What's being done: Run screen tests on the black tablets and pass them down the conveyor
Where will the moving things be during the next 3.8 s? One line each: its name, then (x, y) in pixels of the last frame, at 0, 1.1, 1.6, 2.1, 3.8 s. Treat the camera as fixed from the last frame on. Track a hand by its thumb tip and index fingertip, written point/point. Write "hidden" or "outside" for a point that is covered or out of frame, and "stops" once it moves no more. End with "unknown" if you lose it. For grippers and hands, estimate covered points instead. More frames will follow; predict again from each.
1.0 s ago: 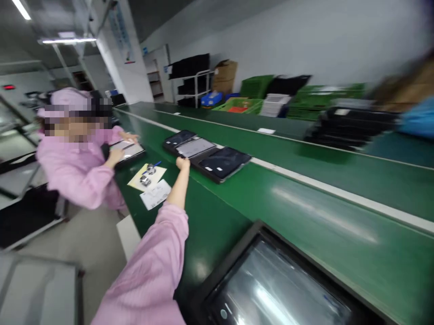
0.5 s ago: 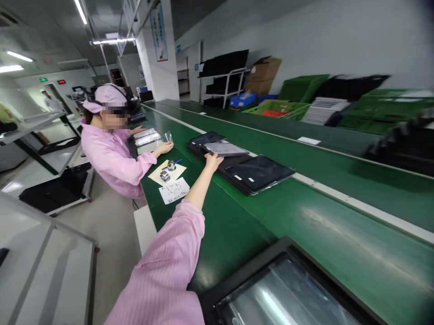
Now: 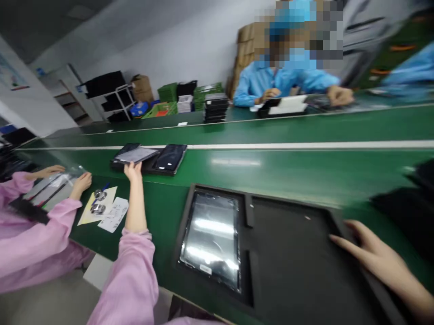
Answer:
tablet with handwriting on its screen: (136, 155) (272, 220) (164, 159) (165, 157) (190, 161)
black tablet with dark screen: (170, 158) (170, 158) (170, 158) (170, 158) (305, 265)
black tablet with dark screen: (125, 151) (125, 151) (125, 151) (125, 151) (146, 154)
left hand: (134, 162)/(129, 158) (218, 250)/(201, 220) (156, 173)/(150, 168) (165, 170)/(166, 177) (135, 166)/(136, 160)

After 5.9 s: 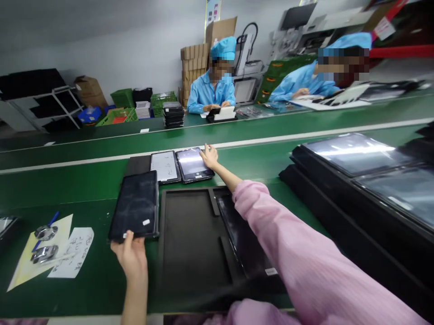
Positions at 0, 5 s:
tablet with handwriting on its screen: (164, 167) (212, 163)
black tablet with camera app: (194, 163) (239, 161)
black tablet with dark screen: (136, 205) outside
long black foam tray: (166, 172) (206, 168)
right hand: (201, 150)/(205, 146) (272, 171)/(267, 170)

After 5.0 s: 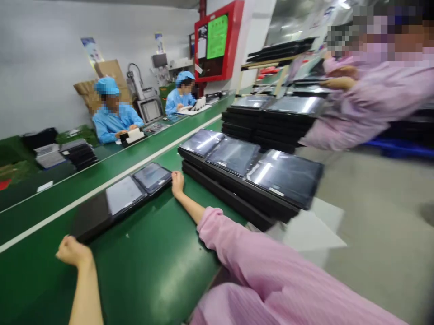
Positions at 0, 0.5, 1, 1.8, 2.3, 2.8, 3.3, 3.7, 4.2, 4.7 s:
tablet with handwriting on its screen: (124, 194) (134, 269) stops
black tablet with camera app: (153, 177) (161, 235) stops
long black foam tray: (122, 200) (144, 279) stops
pen: hidden hidden hidden (321, 222) (307, 215) (290, 212) (289, 213) (285, 213) (284, 212) (287, 213)
right hand: (174, 174)/(173, 174) (198, 255)/(197, 237) (286, 215)/(283, 206) (319, 220)/(307, 208) (286, 219)/(285, 219) (273, 214)/(276, 216) (273, 216)/(278, 220) stops

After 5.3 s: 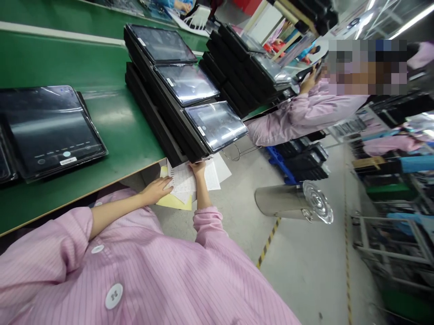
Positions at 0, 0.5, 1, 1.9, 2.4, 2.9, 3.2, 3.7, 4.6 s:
tablet with handwriting on its screen: (4, 158) (4, 158) (3, 164) (1, 177) outside outside stops
black tablet with camera app: (53, 129) (53, 129) (63, 133) (80, 140) stops
long black foam tray: (15, 167) (15, 167) (5, 172) outside outside outside stops
left hand: (163, 192)/(172, 188) (119, 201)/(139, 198) unknown
right hand: (189, 159)/(194, 163) (203, 168)/(202, 165) (132, 178)/(120, 180) (111, 129)/(107, 119) (117, 136)/(113, 124) (97, 99)/(106, 98) (109, 105)/(116, 102) (112, 102)/(119, 101) (108, 101)/(113, 100)

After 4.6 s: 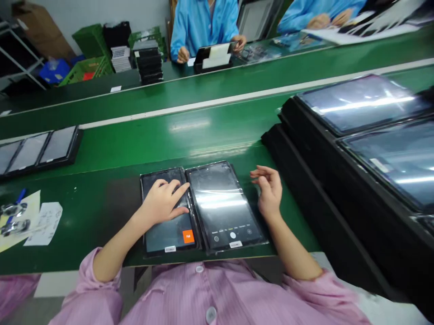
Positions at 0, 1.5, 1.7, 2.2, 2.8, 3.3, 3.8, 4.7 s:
left hand: (189, 208)/(188, 182) (167, 170)/(162, 171) (161, 163)/(162, 170) (163, 215)/(171, 209) (185, 194)/(184, 184) (181, 185)/(182, 181) (183, 240)/(189, 200) (173, 254)/(165, 211)

